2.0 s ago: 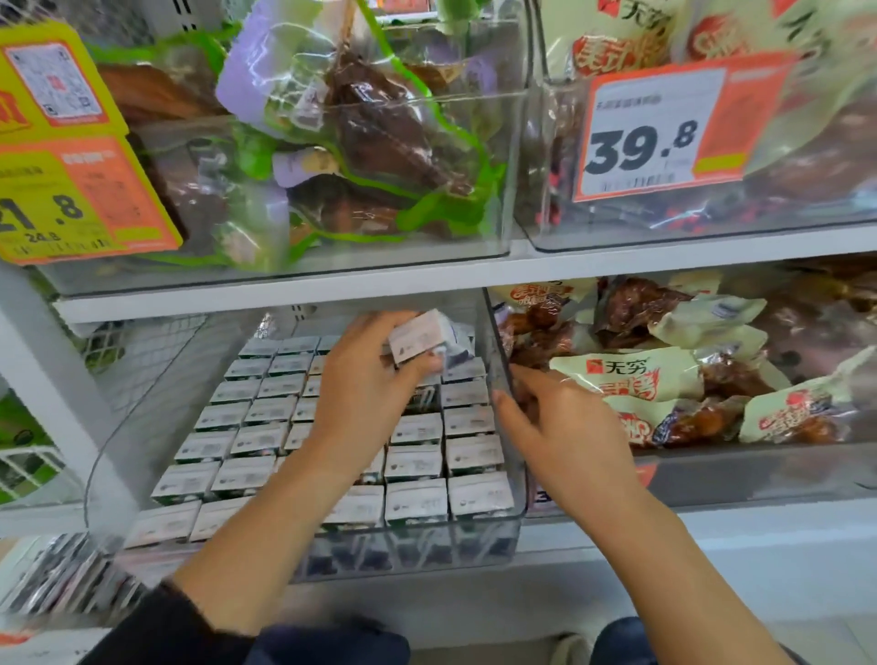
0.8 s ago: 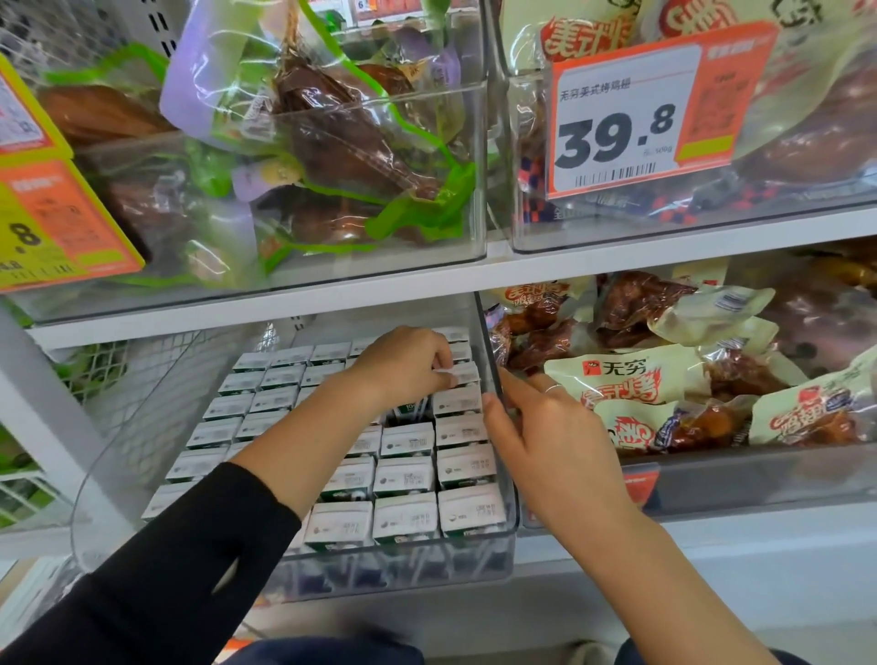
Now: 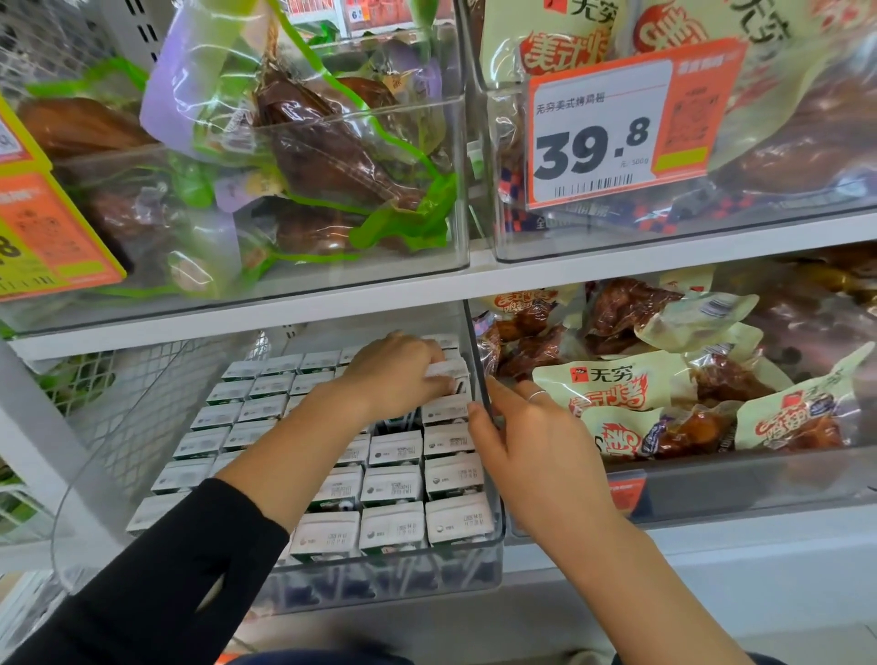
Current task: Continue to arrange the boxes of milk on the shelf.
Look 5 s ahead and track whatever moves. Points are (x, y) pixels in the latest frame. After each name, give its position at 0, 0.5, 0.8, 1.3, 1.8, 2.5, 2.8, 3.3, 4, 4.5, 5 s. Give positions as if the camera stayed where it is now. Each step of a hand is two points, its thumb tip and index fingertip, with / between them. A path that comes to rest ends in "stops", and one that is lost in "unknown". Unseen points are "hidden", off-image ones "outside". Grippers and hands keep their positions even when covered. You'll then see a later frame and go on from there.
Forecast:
small white, green and purple drink carton: (448, 374) (395, 412) (331, 420) (332, 428) (332, 426) (340, 421) (337, 420) (319, 414) (339, 408) (339, 399) (361, 412)
left hand: (454, 376)/(439, 365) (374, 371)/(376, 351) (292, 368)/(309, 367) (286, 404)/(310, 369) (294, 409)/(316, 366) (300, 389)/(332, 396) (296, 382)/(350, 387) (306, 393)/(334, 389) (302, 408)/(320, 373) (304, 404)/(314, 358) (310, 412)/(344, 393)
right hand: (472, 392)/(467, 365) (441, 403)/(436, 369) (331, 439)/(337, 410) (348, 449)/(344, 422) (334, 471)/(359, 419) (343, 461)/(362, 414) (327, 476)/(361, 413) (336, 460)/(339, 431) (359, 468)/(374, 390) (355, 447)/(389, 376) (402, 449)/(384, 385)

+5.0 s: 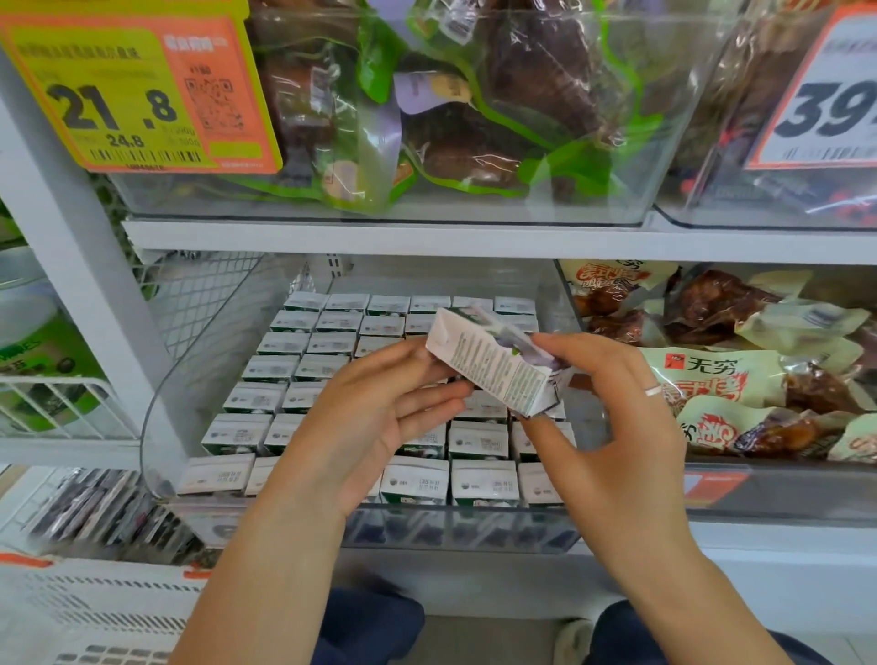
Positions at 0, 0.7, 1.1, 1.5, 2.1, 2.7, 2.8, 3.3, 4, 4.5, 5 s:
small white, green and purple drink carton: (496, 362) (470, 340) (529, 312) (532, 336) (532, 344) stops
small white, green and purple drink carton: (532, 374) (532, 374) (532, 374) (532, 374) (540, 374) (550, 357) (558, 340) (521, 367) (492, 380) (501, 376) (508, 384)
left hand: (436, 353)/(459, 340) (443, 320)/(450, 323) (524, 316)/(522, 276) (533, 340)/(536, 302) (524, 380)/(523, 358) (540, 355)/(526, 330) (542, 316)/(530, 303) (472, 313)/(483, 333) (439, 323)/(462, 339) (438, 352)/(471, 336) (465, 338)/(484, 322)
right hand: (528, 407)/(535, 337) (585, 393)/(610, 340) (569, 390)/(583, 353) (574, 385)/(589, 353) (577, 385)/(592, 343) (572, 385)/(591, 350) (574, 380)/(588, 350) (496, 406)/(528, 331) (469, 431)/(506, 354) (500, 426)/(507, 362) (466, 444)/(535, 362)

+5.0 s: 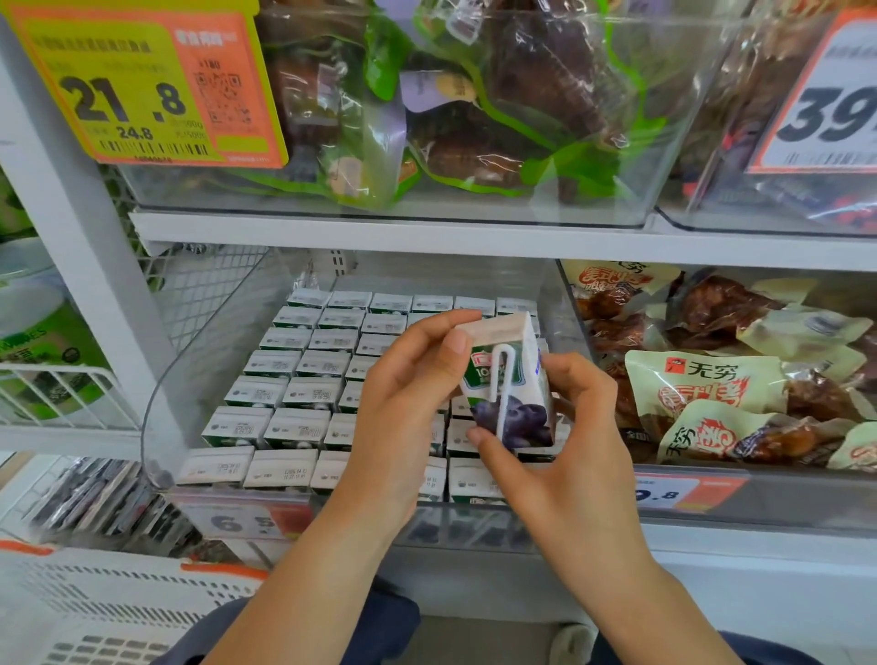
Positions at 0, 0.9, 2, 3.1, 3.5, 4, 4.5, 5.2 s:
small white, green and purple drink carton: (506, 381) (488, 365) (486, 373) (509, 372) (536, 398) (532, 431) (505, 337) (551, 343)
left hand: (465, 335)/(484, 320) (458, 322)/(478, 334) (441, 323)/(484, 348) (505, 357)/(486, 338) (499, 348)/(516, 345) (525, 421)/(513, 369) (503, 355)/(486, 306) (537, 337)/(536, 296)
right hand: (463, 441)/(533, 360) (478, 429)/(517, 346) (491, 415)/(520, 350) (488, 418)/(523, 348) (548, 397)/(556, 334) (559, 388)/(516, 417) (577, 403)/(585, 395) (583, 397)/(585, 367)

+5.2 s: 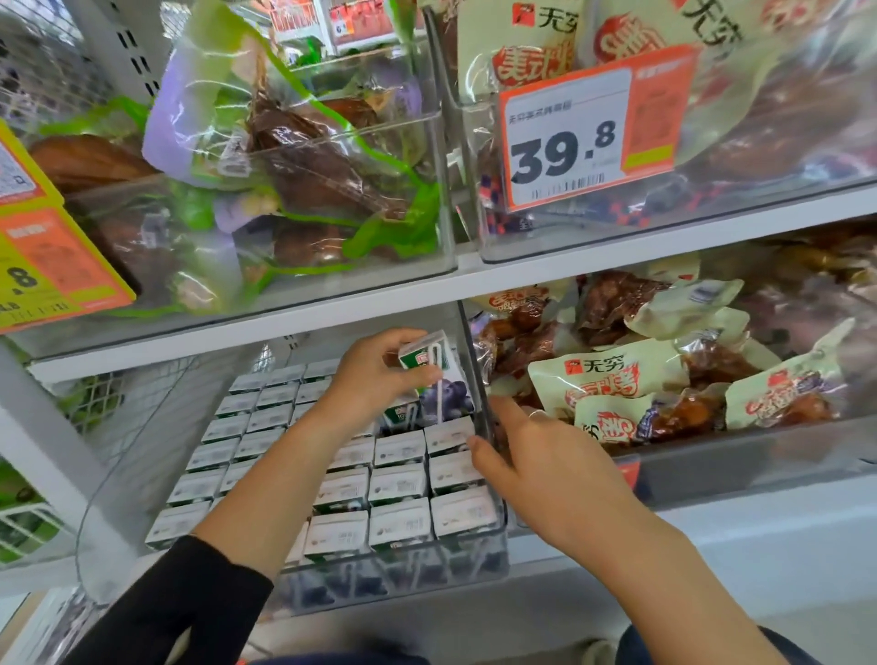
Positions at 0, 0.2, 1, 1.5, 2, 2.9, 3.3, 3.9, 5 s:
small white, green and purple drink carton: (437, 378) (443, 376) (453, 404) stops
small white, green and purple drink carton: (449, 435) (449, 435) (452, 434) (453, 416) (386, 443) (332, 455) (338, 449) (347, 445) (346, 427)
left hand: (440, 372)/(434, 335) (453, 378)/(446, 333) (445, 446)/(447, 422) (455, 428)/(447, 409) (358, 393)/(386, 404) (301, 401)/(355, 404) (314, 402)/(361, 402) (313, 407)/(369, 403) (296, 406)/(372, 410)
right hand: (464, 424)/(472, 393) (465, 424)/(474, 387) (463, 424)/(475, 388) (463, 431)/(474, 386) (372, 473)/(393, 384) (328, 530)/(370, 402) (332, 516)/(387, 379) (409, 440)/(405, 395) (389, 453)/(398, 424)

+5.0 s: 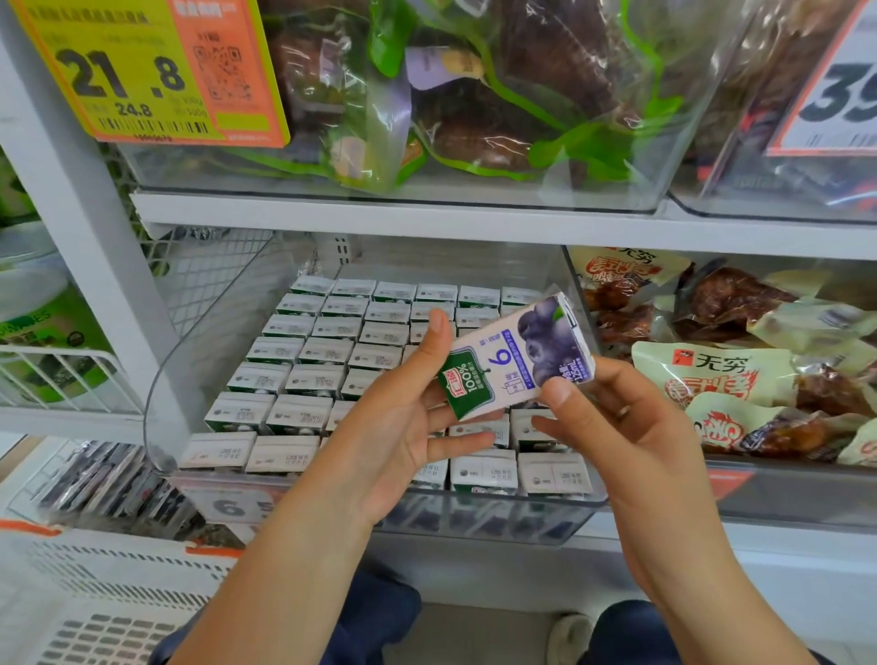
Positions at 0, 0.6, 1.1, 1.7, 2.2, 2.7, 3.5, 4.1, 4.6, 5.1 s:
small white, green and purple drink carton: (515, 358) (535, 385) (510, 344) (509, 360) (493, 393) (568, 360) (525, 380) (523, 394) (515, 393) (515, 393)
left hand: (447, 319)/(503, 347) (523, 383)/(525, 326) (466, 322)/(483, 302) (498, 386)/(492, 308) (468, 339)/(486, 374) (492, 390)/(509, 377) (497, 385)/(506, 387) (497, 389)/(506, 369) (492, 391)/(501, 370) (493, 396)/(500, 373)
right hand: (553, 398)/(541, 369) (533, 394)/(553, 334) (536, 402)/(566, 346) (538, 416)/(555, 352) (501, 445)/(494, 398) (578, 364)/(582, 310) (510, 376)/(498, 325) (518, 387)/(516, 374) (525, 430)/(515, 386) (517, 430)/(515, 395)

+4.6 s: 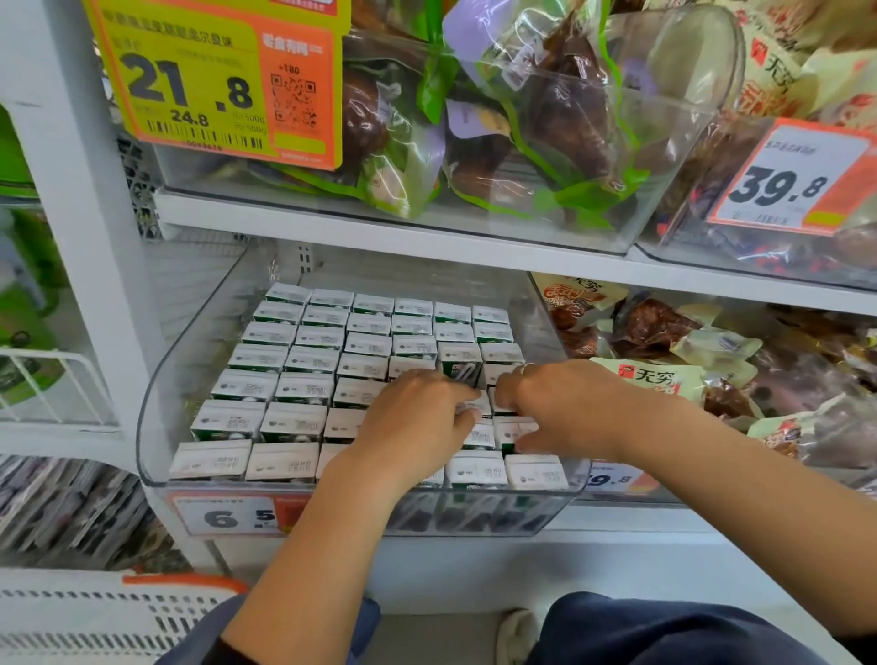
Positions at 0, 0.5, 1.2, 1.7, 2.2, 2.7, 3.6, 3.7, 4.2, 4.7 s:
small white, green and purple drink carton: (515, 431) (511, 431) (528, 381) (487, 360) (493, 366) (496, 368) (499, 385) (491, 381) (494, 361) (503, 368)
left hand: (479, 399)/(482, 380) (480, 402)/(481, 382) (458, 334)/(481, 338) (494, 349)/(481, 364) (490, 363)/(480, 349) (499, 391)/(484, 350) (514, 367)/(483, 349) (500, 371)/(472, 339) (480, 400)/(467, 305) (458, 399)/(471, 326)
right hand: (508, 433)/(496, 394) (499, 433)/(493, 403) (535, 339)/(528, 325) (529, 359)/(503, 333) (491, 395)/(501, 334) (469, 407)/(511, 341) (464, 417)/(489, 352) (458, 412)/(485, 351) (503, 424)/(510, 359) (507, 418)/(533, 338)

